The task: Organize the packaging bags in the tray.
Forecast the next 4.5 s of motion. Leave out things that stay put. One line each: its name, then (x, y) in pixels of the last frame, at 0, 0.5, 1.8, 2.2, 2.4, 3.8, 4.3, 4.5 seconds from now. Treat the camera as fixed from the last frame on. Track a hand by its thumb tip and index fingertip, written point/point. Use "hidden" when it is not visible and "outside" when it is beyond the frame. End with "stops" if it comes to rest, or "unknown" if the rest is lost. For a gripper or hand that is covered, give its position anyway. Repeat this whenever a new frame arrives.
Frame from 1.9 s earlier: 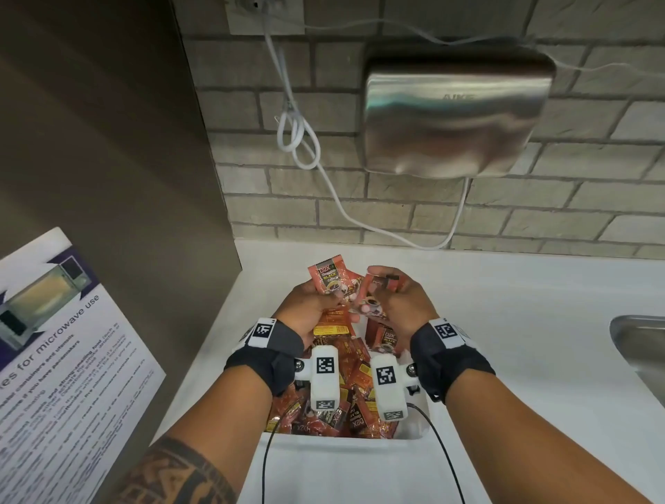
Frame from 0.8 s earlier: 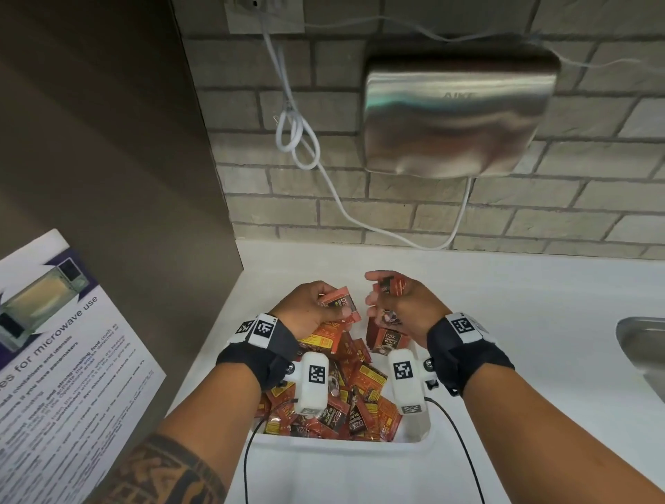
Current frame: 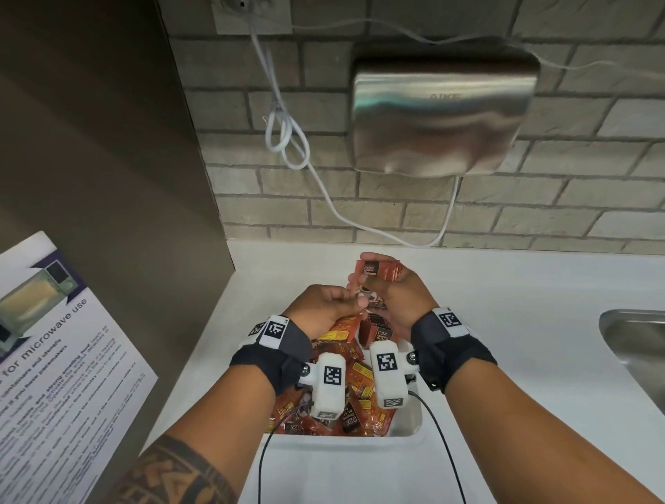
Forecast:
bunch of red-orange coffee sachets: (376, 283) (369, 288) (368, 312) (370, 290) (367, 287) hidden hidden hidden
left hand: (367, 301)/(365, 308) (354, 276)/(346, 271) (378, 327)/(399, 277) (383, 321)/(382, 245) (381, 277)/(365, 254) (364, 351)/(350, 353) (386, 374)/(371, 382) (388, 371)/(372, 383)
right hand: (360, 279)/(361, 259) (348, 303)/(350, 287) (354, 302)/(347, 294) (363, 291)/(362, 294) (372, 289)/(363, 288) (398, 317)/(396, 317) (393, 338)/(390, 336) (394, 335)/(391, 332)

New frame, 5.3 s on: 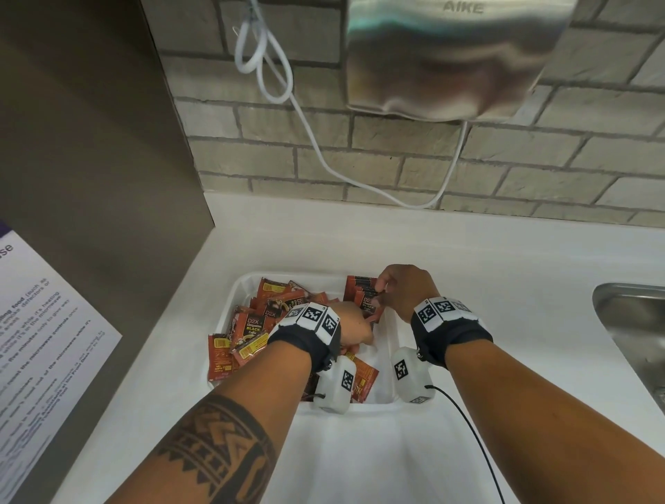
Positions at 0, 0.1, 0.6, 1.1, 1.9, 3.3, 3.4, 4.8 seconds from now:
red-orange coffee sachet: hidden hidden (371, 292) (372, 303) stops
left hand: (370, 339)/(356, 347) (366, 340)/(357, 343) (384, 306)/(381, 297) (374, 333)/(352, 337) (373, 332)/(352, 335) (373, 342)/(358, 350) stops
right hand: (377, 300)/(379, 292) (381, 295)/(381, 290) (380, 292)/(382, 284) (383, 296)/(379, 297) (376, 301)/(380, 296) (376, 307)/(374, 305) stops

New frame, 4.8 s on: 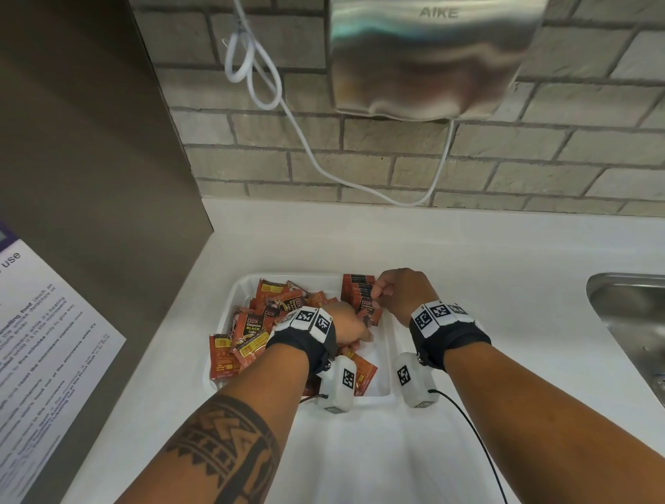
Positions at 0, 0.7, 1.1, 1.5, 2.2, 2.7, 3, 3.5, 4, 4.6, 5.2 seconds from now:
red-orange coffee sachet: hidden (356, 299) (364, 290) (368, 310) (367, 305) (368, 307) hidden hidden hidden hidden hidden
left hand: (371, 334)/(357, 343) (369, 319)/(368, 312) (372, 300)/(354, 309) (365, 333)/(346, 339) (373, 339)/(355, 344) (363, 340)/(359, 346) (365, 325)/(366, 314) (346, 326)/(332, 331) (372, 341)/(358, 341) (373, 343)/(356, 345) (369, 320)/(369, 307)
right hand: (378, 302)/(374, 299) (363, 301)/(367, 291) (372, 283)/(372, 283) (377, 295)/(373, 297) (371, 304)/(372, 295) (373, 303)/(375, 294) (364, 304)/(366, 296) (376, 301)/(377, 303) (378, 305)/(374, 307) (377, 308)/(375, 297) (379, 284)/(381, 285)

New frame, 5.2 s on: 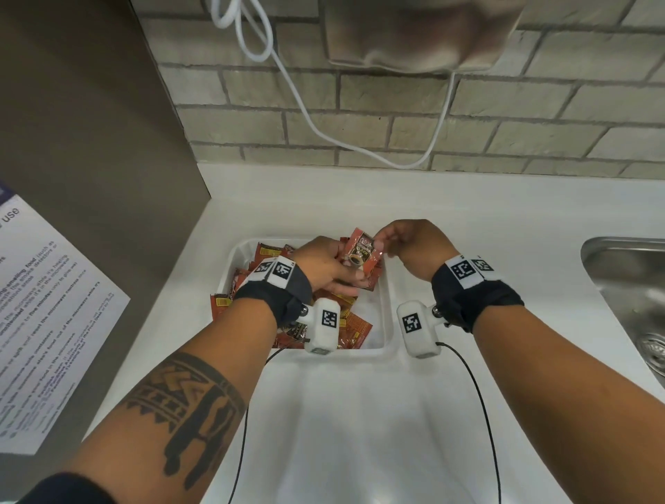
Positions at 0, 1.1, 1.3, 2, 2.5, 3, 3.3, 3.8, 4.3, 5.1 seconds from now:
red-orange coffee sachet: (361, 251) (365, 271) (366, 272) (367, 274) hidden hidden hidden hidden hidden hidden
left hand: (364, 279)/(365, 267) (362, 301)/(358, 295) (363, 301)/(357, 294) (360, 300)/(354, 297) (329, 323)/(333, 301) (331, 326)/(334, 290) (329, 329)/(332, 295) (321, 332)/(330, 291) (316, 326)/(325, 304) (328, 292)/(339, 284)
right hand: (374, 244)/(376, 245) (370, 269)/(368, 265) (370, 272)/(369, 266) (372, 273)/(370, 264) (347, 314)/(357, 311) (350, 319)/(358, 311) (347, 323)/(359, 310) (331, 336)/(350, 315) (327, 330)/(341, 308) (331, 318)/(343, 296)

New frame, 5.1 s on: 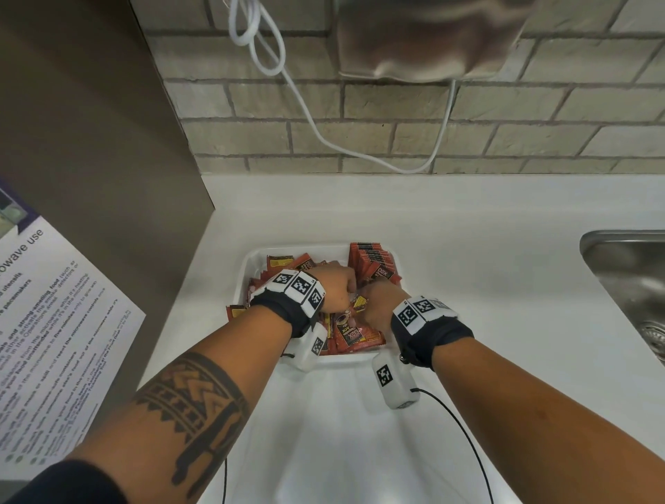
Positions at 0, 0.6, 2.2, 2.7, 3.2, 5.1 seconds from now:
left hand: (344, 298)/(354, 289) (364, 276)/(387, 269) (358, 290)/(367, 296) (365, 284)/(363, 288) (365, 282)/(354, 287) (341, 276)/(347, 277)
right hand: (348, 323)/(357, 301) (355, 320)/(371, 302) (362, 325)/(368, 301) unknown

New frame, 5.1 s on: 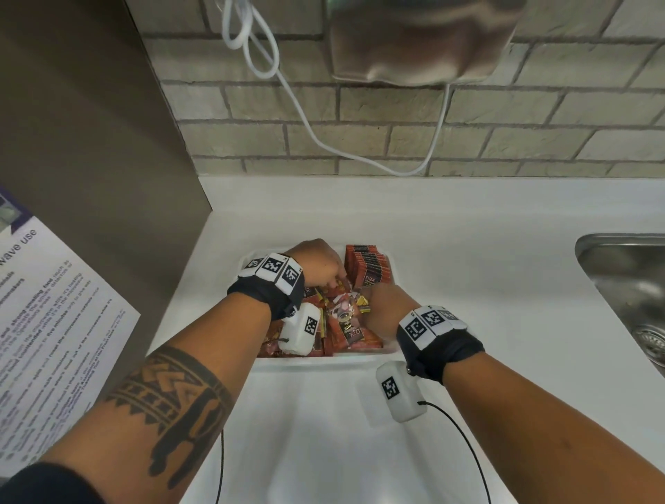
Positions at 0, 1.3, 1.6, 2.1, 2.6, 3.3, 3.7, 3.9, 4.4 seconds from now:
loose handful of orange sachets: (348, 319) (361, 296) (359, 288) (344, 273) (336, 256) (323, 260) (319, 253) stops
left hand: (336, 278)/(341, 279) (320, 296)/(330, 296) (314, 287)/(328, 284) (342, 243)/(352, 261) (343, 250)/(341, 230) (323, 251)/(318, 236) (327, 240)/(318, 233) (312, 236)/(307, 233) (322, 244)/(313, 231)
right hand: (358, 316)/(360, 302) (369, 293)/(376, 281) (366, 287)/(370, 277) (353, 270)/(350, 261) (343, 237)/(351, 231) (347, 245)/(357, 244) (323, 266)/(343, 251) (344, 257)/(351, 245) (329, 281)/(336, 230)

